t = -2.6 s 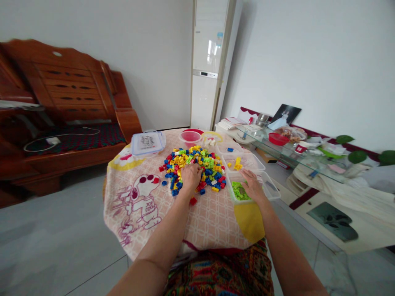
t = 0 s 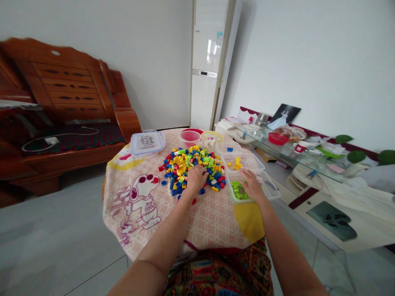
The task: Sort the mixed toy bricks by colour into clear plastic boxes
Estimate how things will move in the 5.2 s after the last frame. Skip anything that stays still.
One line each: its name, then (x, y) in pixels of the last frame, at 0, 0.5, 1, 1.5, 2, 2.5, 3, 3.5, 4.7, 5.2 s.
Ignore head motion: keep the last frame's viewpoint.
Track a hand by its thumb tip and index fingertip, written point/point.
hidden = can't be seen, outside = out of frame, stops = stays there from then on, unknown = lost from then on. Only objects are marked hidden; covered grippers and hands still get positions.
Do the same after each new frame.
left hand: (207, 173)/(208, 175) (225, 182)/(230, 177) (215, 178)/(221, 173) (211, 178)/(212, 176) (211, 173)/(215, 171) (229, 185)/(235, 183) (212, 178)/(219, 173) (211, 177)/(216, 175) stops

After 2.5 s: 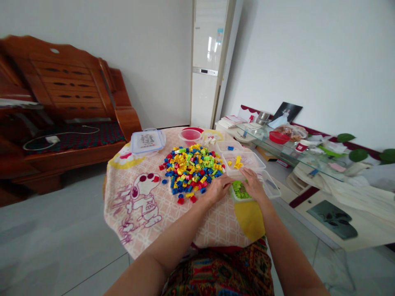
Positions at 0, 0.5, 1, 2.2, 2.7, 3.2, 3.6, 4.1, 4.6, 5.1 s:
left hand: (229, 183)/(236, 182) (213, 177)/(220, 172) (212, 176)/(217, 173) (215, 176)/(217, 175) (215, 176)/(216, 176) (214, 175)/(216, 174) (229, 181)/(232, 180) (214, 175)/(217, 171) (211, 176)/(212, 178) (212, 177)/(215, 175)

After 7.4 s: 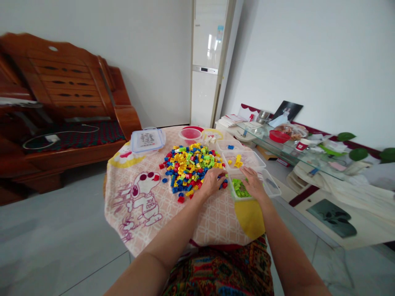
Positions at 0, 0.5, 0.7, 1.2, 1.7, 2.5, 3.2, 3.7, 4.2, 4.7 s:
lime green toy brick: hidden hidden hidden hidden hidden hidden hidden (212, 174) (231, 177) hidden
left hand: (224, 177)/(227, 174) (216, 174)/(220, 170) (213, 174)/(215, 171) (215, 175)/(216, 173) (215, 174)/(215, 172) (213, 174)/(215, 174) (211, 173)/(214, 172) (212, 176)/(215, 175) (228, 179)/(232, 177) (213, 173)/(217, 169)

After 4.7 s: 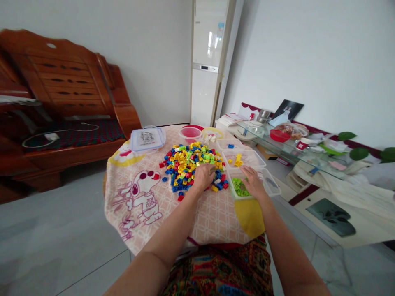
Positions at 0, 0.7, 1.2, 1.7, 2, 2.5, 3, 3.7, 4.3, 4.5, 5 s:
left hand: (214, 172)/(217, 168) (214, 174)/(218, 171) (232, 184)/(241, 179) (214, 176)/(218, 173) (214, 177)/(219, 175) (220, 175)/(222, 175) (231, 181)/(237, 178) (212, 175)/(211, 175) (228, 177)/(232, 175) (239, 186)/(245, 183) (202, 171)/(204, 171)

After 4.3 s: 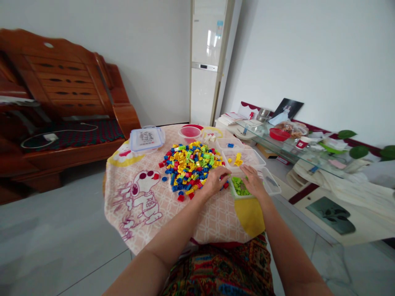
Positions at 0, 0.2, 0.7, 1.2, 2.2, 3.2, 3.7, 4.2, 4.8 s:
left hand: (228, 176)/(232, 174) (239, 185)/(245, 182) (202, 171)/(204, 170) (205, 177)/(208, 175) (232, 183)/(241, 178) (199, 175)/(203, 174) (224, 178)/(228, 176) (227, 179)/(233, 174) (186, 196)/(180, 175)

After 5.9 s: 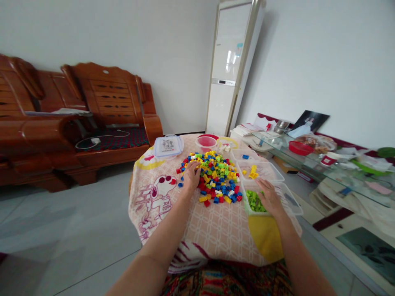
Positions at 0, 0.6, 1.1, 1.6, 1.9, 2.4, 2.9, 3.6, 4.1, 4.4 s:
lime green toy brick: hidden hidden hidden hidden hidden hidden (205, 172) (238, 182) hidden hidden
left hand: (200, 168)/(201, 164) (199, 176)/(205, 171) (201, 176)/(203, 174) (202, 176)/(204, 175) (204, 177)/(206, 175) (206, 173)/(207, 169) (208, 172)/(204, 171) (239, 186)/(238, 180) (211, 173)/(214, 169) (209, 176)/(211, 174)

